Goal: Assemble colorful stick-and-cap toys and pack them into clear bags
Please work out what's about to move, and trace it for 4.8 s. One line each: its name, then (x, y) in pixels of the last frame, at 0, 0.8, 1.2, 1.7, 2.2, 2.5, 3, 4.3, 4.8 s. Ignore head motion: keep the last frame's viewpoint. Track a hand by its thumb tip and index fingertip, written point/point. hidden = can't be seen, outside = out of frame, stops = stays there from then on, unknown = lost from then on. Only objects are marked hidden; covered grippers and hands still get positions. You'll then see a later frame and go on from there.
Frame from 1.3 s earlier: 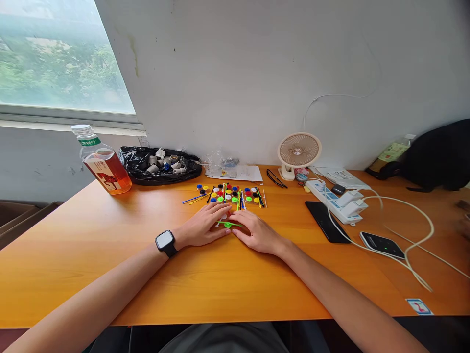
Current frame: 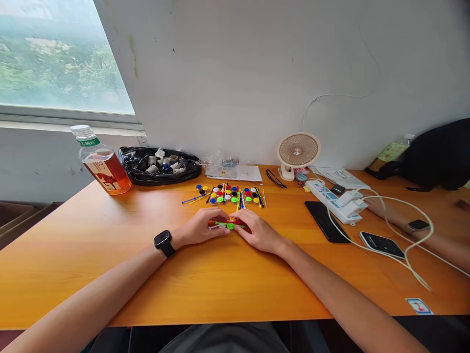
blue stick: (194, 199) (194, 199) (194, 199) (198, 197) (190, 188) stops
left hand: (230, 232)/(230, 223) (226, 224)/(224, 217) (225, 220)/(226, 212) (196, 199)/(197, 198) (190, 190)/(191, 189) (189, 191)/(192, 188) (190, 192)/(192, 189) (188, 190)/(190, 187) (190, 186)/(189, 189)

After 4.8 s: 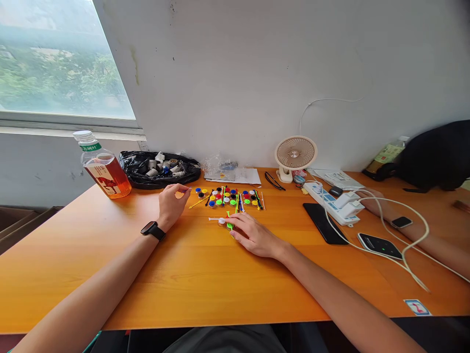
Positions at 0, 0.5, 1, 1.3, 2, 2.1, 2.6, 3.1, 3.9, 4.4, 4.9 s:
blue stick: (187, 190) (189, 186) (191, 191) (190, 192) (190, 191) (186, 192) (185, 205) (184, 221) (191, 223) (222, 233) (223, 230)
blue cap: (198, 190) (198, 190) (198, 190) (198, 190) (196, 190) (192, 191) (181, 203) (181, 211) (182, 225) (219, 238) (227, 236)
left hand: (189, 189)/(188, 192) (189, 191)/(187, 185) (191, 193)/(190, 191) (192, 193)/(190, 192) (186, 195)/(190, 193) (184, 195)/(189, 192) (176, 194)/(177, 195) (186, 207)/(187, 209) (194, 212)/(183, 219) (218, 244)/(222, 237) (231, 245)/(224, 237)
right hand: (233, 233)/(221, 221) (233, 233)/(221, 221) (233, 233)/(221, 221) (232, 233)/(221, 221) (231, 237)/(220, 222) (231, 237)/(220, 222) (231, 237)/(221, 222) (233, 232)/(224, 218) (237, 227)/(229, 212) (229, 242)/(224, 233) (232, 230)/(229, 232)

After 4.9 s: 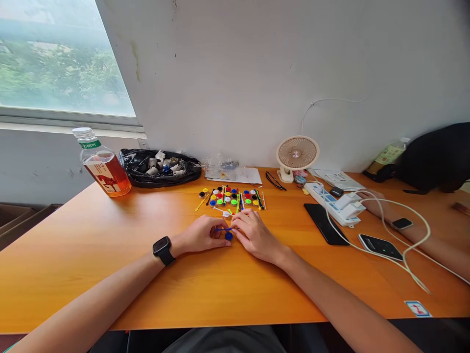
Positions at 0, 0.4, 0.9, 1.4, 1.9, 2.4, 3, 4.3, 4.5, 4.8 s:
blue stick: (225, 229) (224, 230) (226, 227) (231, 232) (231, 232) (231, 232) (233, 239) (225, 232) stops
left hand: (232, 245)/(226, 237) (232, 248)/(220, 240) (232, 248)/(222, 240) (232, 249)/(227, 239) (232, 251)/(228, 241) (231, 252)/(228, 240) (229, 247)/(227, 241) (229, 237)/(226, 233) stops
right hand: (233, 230)/(230, 232) (235, 228)/(231, 232) (237, 225)/(234, 228) (238, 223)/(236, 227) (243, 229)/(236, 231) (236, 230)/(229, 229) (234, 235)/(232, 239) (232, 232)/(227, 232) stops

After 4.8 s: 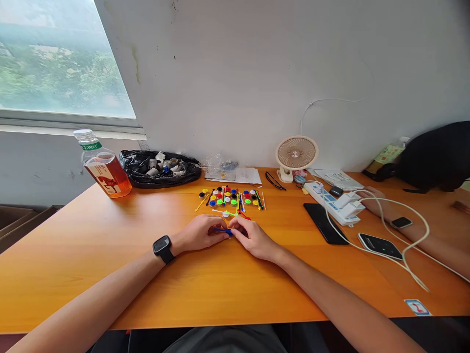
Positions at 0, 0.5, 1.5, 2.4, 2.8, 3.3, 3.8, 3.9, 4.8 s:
white stick-and-cap toy: (225, 214) (225, 214) (225, 214) (225, 214) (225, 214) (225, 216) (224, 221) (224, 223) (231, 230)
blue stick: (226, 230) (230, 231) (230, 233) (233, 239) (233, 239) (234, 239) (231, 238) (229, 238) (238, 241)
blue cap: (229, 232) (230, 232) (230, 235) (234, 237) (234, 237) (233, 237) (233, 238) (230, 237) (241, 240)
yellow stick: (201, 202) (201, 202) (201, 202) (201, 202) hidden hidden hidden hidden (210, 221)
left hand: (228, 236)/(228, 232) (230, 236)/(233, 230) (232, 242)/(232, 235) (199, 200)/(201, 195) (206, 206)/(209, 194) (207, 207)/(210, 195) (207, 207)/(210, 197) (207, 208)/(210, 199) (215, 216)/(209, 218)
right hand: (231, 230)/(229, 232) (231, 228)/(230, 226) (233, 225)/(234, 228) (245, 211)/(241, 213) (235, 231)/(224, 220) (230, 250)/(222, 222) (238, 242)/(224, 236) (235, 244)/(224, 238) (236, 244)/(231, 243)

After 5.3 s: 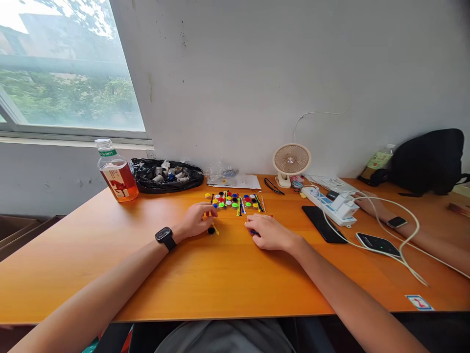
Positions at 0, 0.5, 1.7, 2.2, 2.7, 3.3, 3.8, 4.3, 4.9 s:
yellow stick: (214, 227) (214, 227) (228, 225) (234, 221) (233, 222) (234, 217) (234, 229) (227, 236) (229, 237)
yellow cap: (208, 195) hidden (221, 223) (226, 228) (226, 228) (227, 227) (232, 237) stops
black stick: (212, 199) (212, 199) (212, 199) (212, 199) (208, 203) hidden hidden (198, 212) (198, 212)
left hand: (210, 217)/(216, 218) (211, 208)/(213, 196) (222, 229)/(225, 226) (206, 221)/(210, 220) (205, 210)/(210, 206) (224, 227)/(223, 226) (226, 228)/(220, 228) (232, 239)/(231, 239) (235, 242)/(234, 239)
right hand: (256, 233)/(255, 237) (245, 238)/(241, 233) (236, 234)/(235, 238) (244, 227)/(236, 227) (244, 228)/(233, 224) (241, 221)/(232, 221) (235, 231)/(235, 234) (238, 237)/(234, 242) (235, 244)/(236, 248)

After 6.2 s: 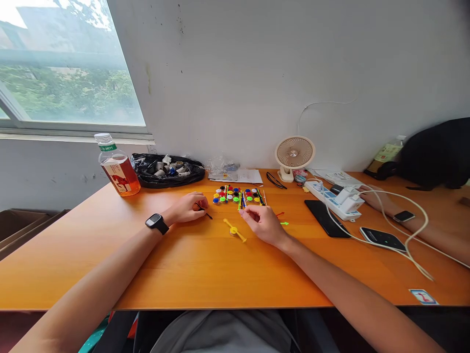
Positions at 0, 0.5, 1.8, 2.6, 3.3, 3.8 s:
black stick: (207, 214) (204, 203) hidden (229, 225) (233, 215) (234, 219)
black cap: (201, 209) hidden (207, 213) (220, 225) (226, 220) (229, 220)
left hand: (205, 211)/(207, 210) (204, 204)/(196, 206) (220, 214)/(210, 215) (236, 236)/(224, 229) (235, 232)/(231, 221) (234, 225)/(238, 219)
right hand: (240, 211)/(248, 223) (234, 230)/(236, 233) (232, 242)/(230, 240) (236, 228)/(238, 228) (240, 217)/(235, 219) (238, 222)/(234, 224)

